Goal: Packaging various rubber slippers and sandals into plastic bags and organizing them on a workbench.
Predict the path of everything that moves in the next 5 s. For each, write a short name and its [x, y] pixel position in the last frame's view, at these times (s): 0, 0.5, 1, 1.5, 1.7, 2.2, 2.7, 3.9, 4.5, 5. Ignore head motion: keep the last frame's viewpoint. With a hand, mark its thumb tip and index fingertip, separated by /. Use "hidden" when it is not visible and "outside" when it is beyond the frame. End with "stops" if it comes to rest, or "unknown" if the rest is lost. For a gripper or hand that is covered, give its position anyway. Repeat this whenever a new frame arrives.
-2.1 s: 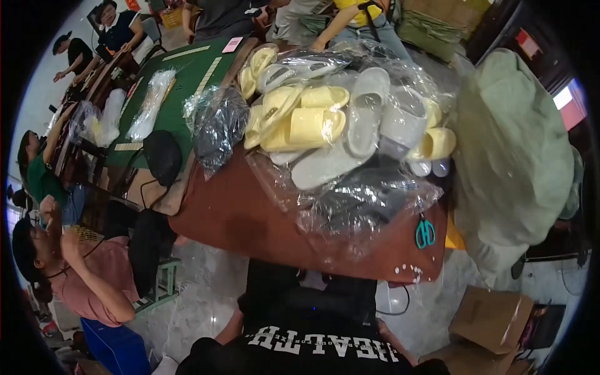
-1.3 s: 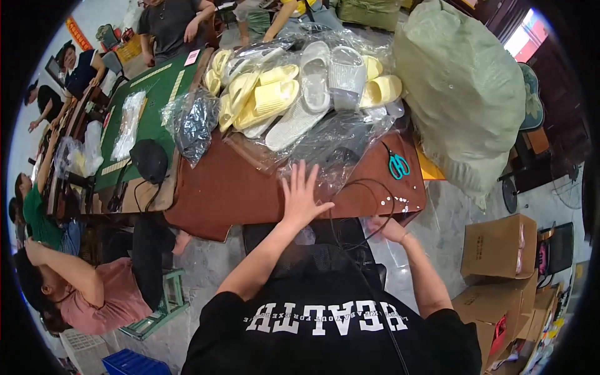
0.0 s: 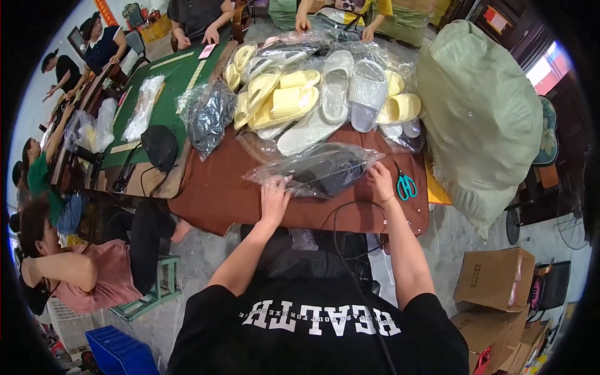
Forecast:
black rubber slipper: [323, 176] [335, 177] [298, 190] [262, 202] [260, 196] [267, 173] [303, 188] [320, 204] [252, 186] [229, 180]
black rubber slipper: [328, 161] [335, 160] [318, 171] [321, 186] [321, 186] [321, 186] [321, 186] [329, 185] [279, 181] [264, 192]
clear plastic bag: [317, 170] [331, 168] [323, 170] [347, 170] [356, 160] [343, 161] [343, 161] [351, 161] [350, 159] [352, 170]
left hand: [289, 191]/[290, 177] [308, 181]/[310, 163] [278, 193]/[273, 178] [236, 215]/[243, 205] [230, 206]/[238, 197] [243, 191]/[249, 186] [277, 203]/[276, 184] [288, 191]/[301, 181] [239, 199]/[245, 191] [215, 186]/[205, 171]
right hand: [370, 167]/[367, 162] [375, 167]/[369, 164] [370, 163]/[371, 162] [391, 163]/[390, 167] [403, 160]/[400, 160] [386, 167]/[386, 163] [341, 187]/[340, 180] [360, 179]/[357, 176] [365, 169]/[367, 166] [385, 176]/[384, 171]

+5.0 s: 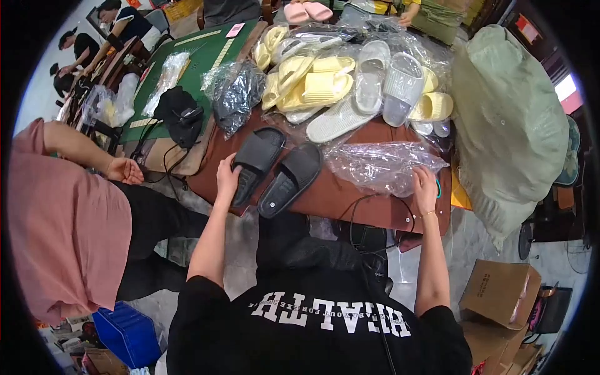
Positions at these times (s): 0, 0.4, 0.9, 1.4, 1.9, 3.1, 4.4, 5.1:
black rubber slipper: [256, 164] [260, 164] [233, 163] [206, 145] [194, 135] stops
black rubber slipper: [291, 179] [297, 175] [264, 170] [230, 137] [217, 127] [219, 133] stops
clear plastic bag: [384, 167] [383, 168] [387, 166] [387, 169] [387, 169] [385, 163] [319, 160] [319, 160]
left hand: [240, 169]/[231, 152] [281, 174]/[265, 160] [244, 168]/[240, 164] [213, 135]/[207, 133] [202, 133]/[188, 129] [352, 184]/[355, 172] [334, 241]/[340, 237] outside
right hand: [415, 176]/[415, 171] [403, 176]/[402, 168] [416, 188]/[413, 179] [425, 205]/[424, 198] [423, 202]/[423, 196] [439, 171]/[439, 157] [493, 309]/[488, 303] [456, 288]/[452, 282]

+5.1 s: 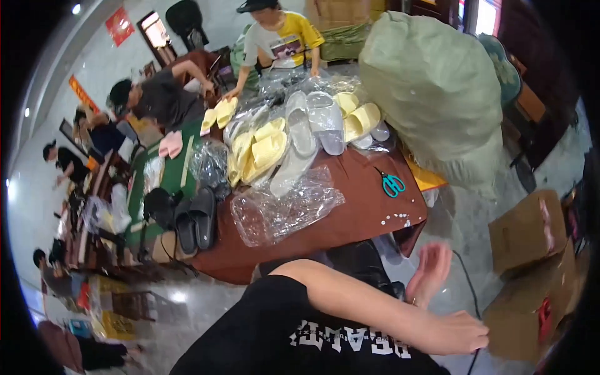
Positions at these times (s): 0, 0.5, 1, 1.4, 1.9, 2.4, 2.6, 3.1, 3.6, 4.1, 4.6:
clear plastic bag: [286, 206] [286, 206] [286, 206] [286, 206] [293, 208] [306, 216] [311, 209] [335, 210] [331, 213] [322, 212] [331, 209]
left hand: [465, 356]/[469, 346] [422, 337]/[456, 312] unknown

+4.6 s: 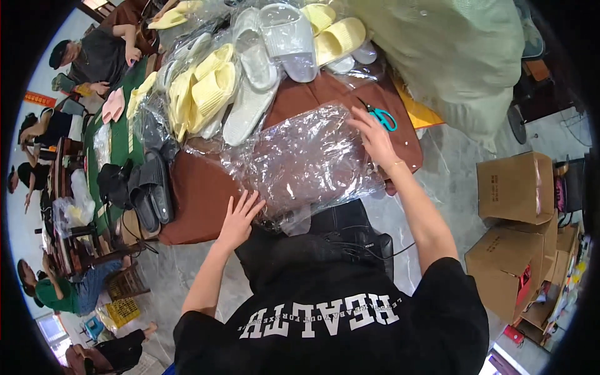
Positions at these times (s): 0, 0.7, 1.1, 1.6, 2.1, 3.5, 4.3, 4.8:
clear plastic bag: [305, 164] [293, 165] [305, 163] [292, 165] [285, 184] stops
pair of black rubber slippers: [154, 128] [154, 128] [154, 128] [154, 128] [154, 128] [190, 151] [233, 156] [233, 156]
clear plastic bag: [152, 126] [152, 126] [152, 126] [152, 126] [152, 126] [188, 151] [252, 148] [250, 146]
teal-handled scissors: [381, 117] [381, 117] [381, 117] [373, 112] [374, 105] stops
left hand: [248, 219]/[263, 200] [232, 172]/[223, 166] [291, 178]/[282, 156] [275, 180]/[268, 157] [225, 133]/[209, 122] [212, 151]/[213, 146] [311, 253]/[316, 235] [323, 256]/[330, 236]
right hand: [362, 135]/[350, 120] [351, 127]/[352, 123] [323, 151]/[319, 133] [371, 124]/[377, 113] [319, 138]/[315, 130] [263, 174]/[258, 146] [292, 151]/[304, 130] [317, 166]/[318, 147]

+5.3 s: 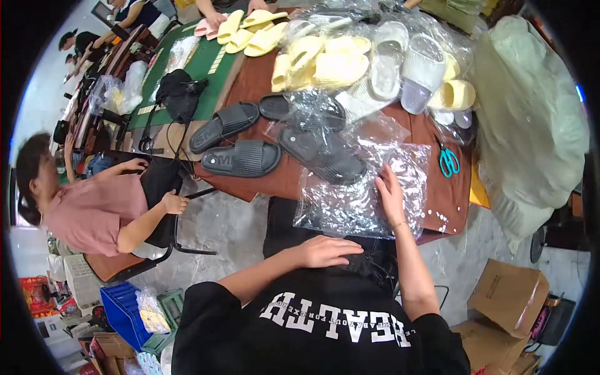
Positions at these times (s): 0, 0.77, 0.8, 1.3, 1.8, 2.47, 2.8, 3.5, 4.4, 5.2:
pair of black rubber slippers: [313, 133] [322, 147] [321, 150] [338, 160] [357, 166] [364, 154] [242, 107] [242, 118] stops
clear plastic bag: [336, 133] [346, 149] [344, 153] [380, 166] [436, 206] [428, 212] [412, 206] [381, 189] [376, 193] [362, 167]
left hand: [346, 264]/[361, 249] [302, 138]/[307, 125] [306, 144]/[311, 131] [329, 159]/[326, 151] [357, 160]/[341, 158] [354, 152]/[347, 129] [224, 108]/[201, 98] [296, 178]/[297, 165] [364, 200]/[367, 175] [346, 179]/[344, 151]
right hand: [378, 180]/[385, 165] [380, 151]/[371, 150] [379, 151]/[371, 151] [426, 154]/[411, 153] [486, 216]/[476, 212] [475, 232]/[469, 226] [481, 224]/[475, 219] [432, 186]/[425, 186] [414, 187]/[423, 174] [421, 155]/[421, 155]

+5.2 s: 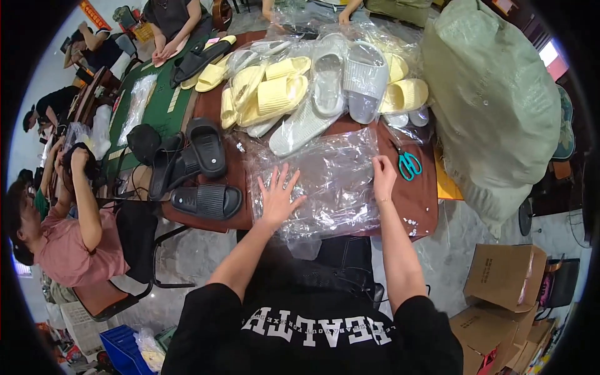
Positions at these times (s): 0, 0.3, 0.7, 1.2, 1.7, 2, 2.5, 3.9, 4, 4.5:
pair of light grey slippers: [347, 78] [347, 78] [347, 78] [347, 78] [347, 78] [341, 80] [357, 76] [312, 218] [316, 222] [327, 236]
clear plastic bag: [351, 71] [351, 71] [351, 71] [351, 71] [351, 71] [346, 73] [363, 69] [325, 205] [329, 210] [326, 205]
left hand: [304, 198]/[297, 172] [298, 201]/[292, 177] [296, 185]/[297, 170] [294, 198]/[302, 179] [310, 225]/[313, 208] [309, 226]/[311, 210] [317, 184]/[318, 170] [259, 225]/[260, 209] [269, 236]/[269, 219] [284, 250]/[274, 228]
right hand: [376, 160]/[376, 160] [342, 198]/[343, 175] [349, 210]/[351, 190] [353, 206]/[354, 188] [379, 117]/[385, 99] [368, 60]/[382, 48] [400, 58]/[403, 56] [382, 203]/[361, 194] [386, 207]/[370, 201] [394, 199]/[383, 184]

